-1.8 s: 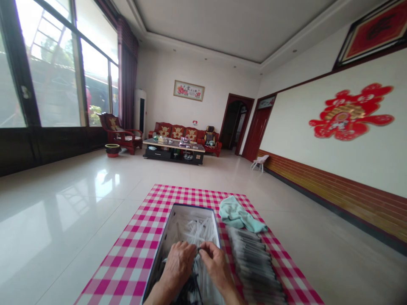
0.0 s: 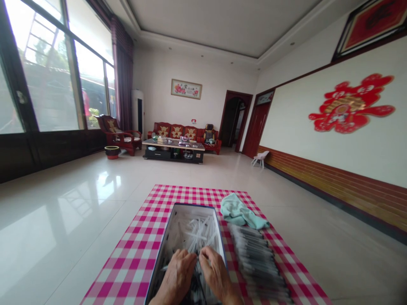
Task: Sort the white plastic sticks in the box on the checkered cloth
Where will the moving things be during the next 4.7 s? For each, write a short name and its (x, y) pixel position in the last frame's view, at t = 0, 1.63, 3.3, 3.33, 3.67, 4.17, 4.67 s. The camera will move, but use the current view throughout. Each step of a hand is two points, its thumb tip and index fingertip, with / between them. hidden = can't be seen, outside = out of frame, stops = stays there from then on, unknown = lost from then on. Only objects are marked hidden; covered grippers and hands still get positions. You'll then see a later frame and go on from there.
translucent white pen barrel: (197, 257) (187, 242) (182, 238) (183, 238) (193, 244) (199, 248) (198, 246)
right hand: (202, 253)/(200, 262) (209, 243)/(207, 259) (178, 275)/(178, 278) (181, 272)/(180, 274) (207, 238)/(203, 240) stops

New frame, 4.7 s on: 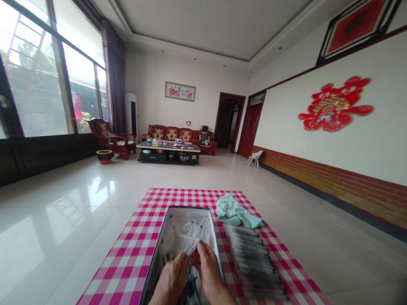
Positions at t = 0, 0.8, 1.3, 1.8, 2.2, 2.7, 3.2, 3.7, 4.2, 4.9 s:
translucent white pen barrel: (192, 249) (193, 258) (193, 258) (193, 250) (239, 232) hidden hidden hidden hidden hidden
translucent white pen barrel: hidden hidden hidden hidden hidden hidden hidden hidden (192, 250) (180, 246)
left hand: (186, 258)/(191, 259) (188, 261)/(188, 277) (187, 262)/(189, 272) (187, 265)/(190, 248) (187, 262)/(188, 243) (185, 259)/(188, 246) (178, 256)/(182, 247) (179, 257)/(183, 248) (186, 261)/(190, 247) (176, 254)/(179, 246)
right hand: (199, 242)/(195, 243) (199, 245)/(195, 253) (197, 244)/(194, 252) (191, 252)/(187, 250) (237, 236)/(230, 231) (253, 260)/(244, 255) (216, 254)/(208, 254) unknown

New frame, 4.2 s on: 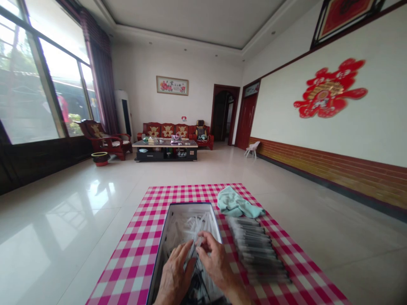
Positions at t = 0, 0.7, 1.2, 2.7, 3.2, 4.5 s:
translucent white pen barrel: (196, 246) (183, 242) hidden (197, 240) (190, 256) (195, 251)
left hand: (191, 257)/(194, 242) (180, 251)/(182, 242) (183, 250)/(184, 243) (190, 256)/(195, 245) (185, 253)/(189, 238) (193, 258)/(198, 248)
right hand: (200, 247)/(196, 237) (204, 252)/(197, 255) (207, 248)/(199, 251) (200, 231)/(198, 227) (195, 256)/(191, 257) (201, 246)/(200, 241)

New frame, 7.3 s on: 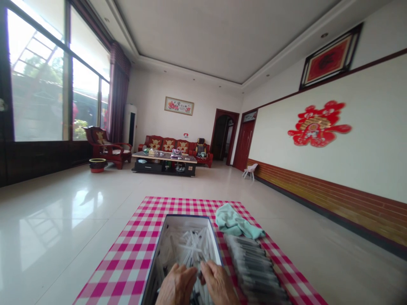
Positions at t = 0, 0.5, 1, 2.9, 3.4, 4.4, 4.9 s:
translucent white pen barrel: (198, 272) (197, 270) (202, 264) (186, 255) (190, 253) (195, 258) (197, 256)
left hand: (193, 275)/(195, 281) (193, 273)/(195, 279) (196, 266)/(199, 274) (186, 257)/(191, 250) (188, 257)/(194, 251) (192, 263)/(198, 269) (196, 259)/(194, 282)
right hand: (203, 261)/(205, 280) (201, 262)/(203, 280) (206, 256)/(207, 274) (199, 283)/(194, 278) (204, 249)/(203, 245) (202, 258)/(198, 251) (202, 248)/(199, 248)

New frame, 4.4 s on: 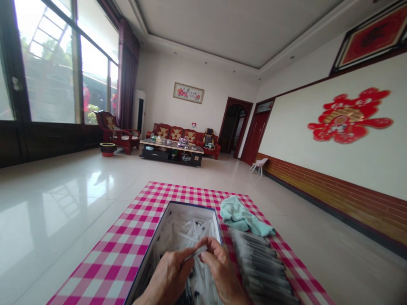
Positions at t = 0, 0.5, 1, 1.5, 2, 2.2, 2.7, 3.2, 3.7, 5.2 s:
translucent white pen barrel: (196, 252) (198, 250) (197, 252) (197, 247) (243, 228) (250, 226) hidden hidden hidden hidden
left hand: (192, 258)/(199, 265) (197, 255)/(192, 279) (191, 258)/(192, 272) (193, 254)/(193, 268) (188, 248)/(190, 237) (188, 249)/(191, 240) (184, 245)/(189, 240) (180, 245)/(187, 238) (179, 245)/(187, 239) (194, 265)/(202, 246)
right hand: (203, 254)/(200, 245) (204, 243)/(200, 241) (202, 244)/(198, 245) (199, 251)/(197, 241) (246, 217)/(242, 213) (257, 230)/(247, 224) (254, 238)/(242, 235) (205, 282)/(203, 266) (208, 290)/(200, 272) (195, 256)/(190, 239)

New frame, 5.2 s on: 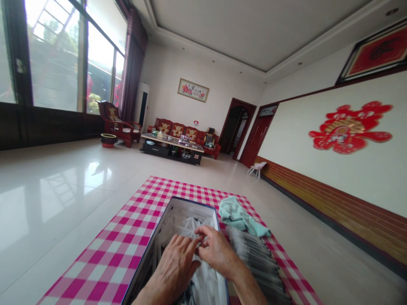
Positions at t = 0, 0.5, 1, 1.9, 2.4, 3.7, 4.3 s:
translucent white pen barrel: (198, 240) (178, 221) (179, 220) (194, 243) (192, 244) (182, 234) (191, 239)
thin black pen refill: hidden hidden hidden (219, 230) (202, 239) hidden (193, 239)
left hand: (195, 258)/(204, 241) (175, 235)/(178, 224) (181, 229)/(183, 232) (189, 250)/(196, 243) (191, 248)/(199, 242) (186, 234)/(188, 235) (192, 244)/(198, 236)
right hand: (196, 250)/(192, 234) (197, 272)/(188, 272) (188, 288)/(177, 288) (234, 224)/(243, 216) (219, 227)/(217, 223) (201, 294)/(188, 282) (203, 237)/(199, 235)

